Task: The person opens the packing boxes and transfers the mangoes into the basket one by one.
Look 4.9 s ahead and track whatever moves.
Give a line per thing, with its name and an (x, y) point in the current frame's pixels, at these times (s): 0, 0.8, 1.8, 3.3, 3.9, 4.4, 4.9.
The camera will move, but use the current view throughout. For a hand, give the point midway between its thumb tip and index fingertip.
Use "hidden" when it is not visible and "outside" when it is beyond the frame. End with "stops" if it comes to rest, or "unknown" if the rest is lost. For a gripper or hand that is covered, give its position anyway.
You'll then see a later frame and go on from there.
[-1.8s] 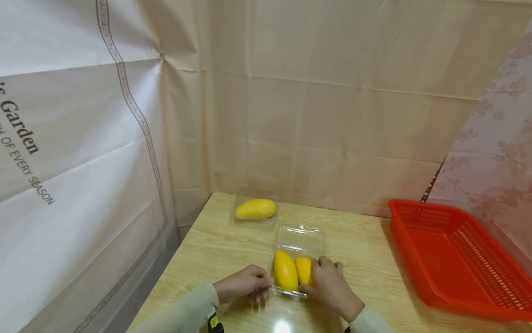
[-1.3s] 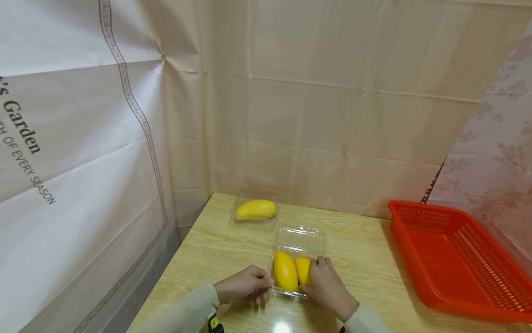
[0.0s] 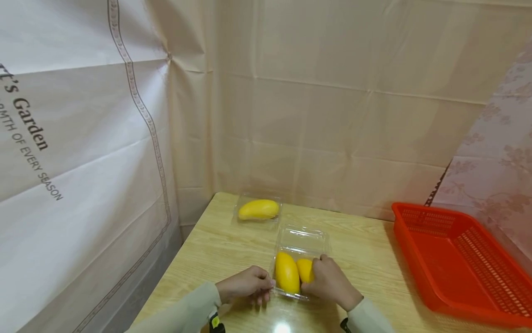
yellow mango: (307, 271) (308, 268) (308, 266) (308, 263) (310, 261) (313, 260) (316, 257)
right hand: (311, 282) (313, 272) (312, 268) (312, 264) (313, 262) (314, 262) (317, 259)

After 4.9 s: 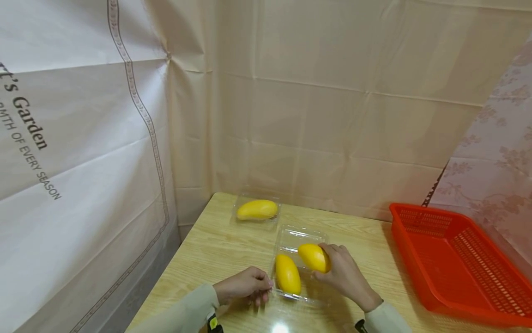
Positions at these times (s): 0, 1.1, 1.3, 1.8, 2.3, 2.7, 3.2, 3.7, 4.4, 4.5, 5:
yellow mango: (314, 257) (325, 257) (328, 255) (331, 254) (336, 252) (339, 251) (342, 249) (346, 249) (353, 246) (354, 246) (360, 244)
right hand: (316, 259) (329, 258) (331, 257) (334, 254) (339, 252) (342, 251) (345, 251) (348, 250) (353, 248) (354, 248) (360, 246)

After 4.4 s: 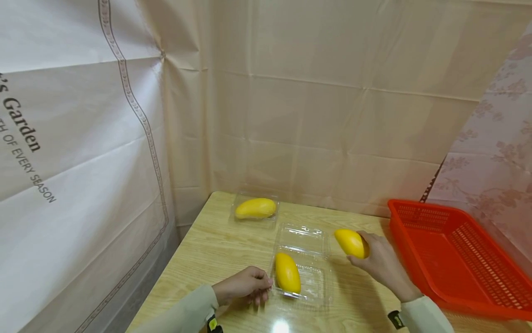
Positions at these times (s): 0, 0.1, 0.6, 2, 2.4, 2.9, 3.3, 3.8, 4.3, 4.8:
yellow mango: (352, 243) (352, 243) (358, 241) (370, 240) (375, 239) (381, 240) (385, 240) (389, 241) (395, 242) (402, 242)
right hand: (352, 245) (353, 245) (359, 243) (371, 240) (374, 242) (380, 242) (384, 242) (388, 243) (394, 243) (402, 243)

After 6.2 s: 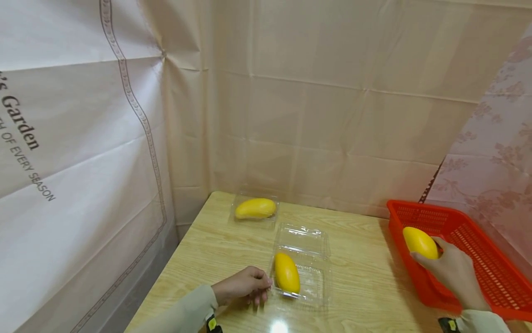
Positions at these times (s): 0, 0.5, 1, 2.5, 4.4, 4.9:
yellow mango: (421, 244) (426, 245) (431, 247) (440, 255) hidden hidden
right hand: (422, 244) (427, 245) (432, 249) (445, 264) unknown

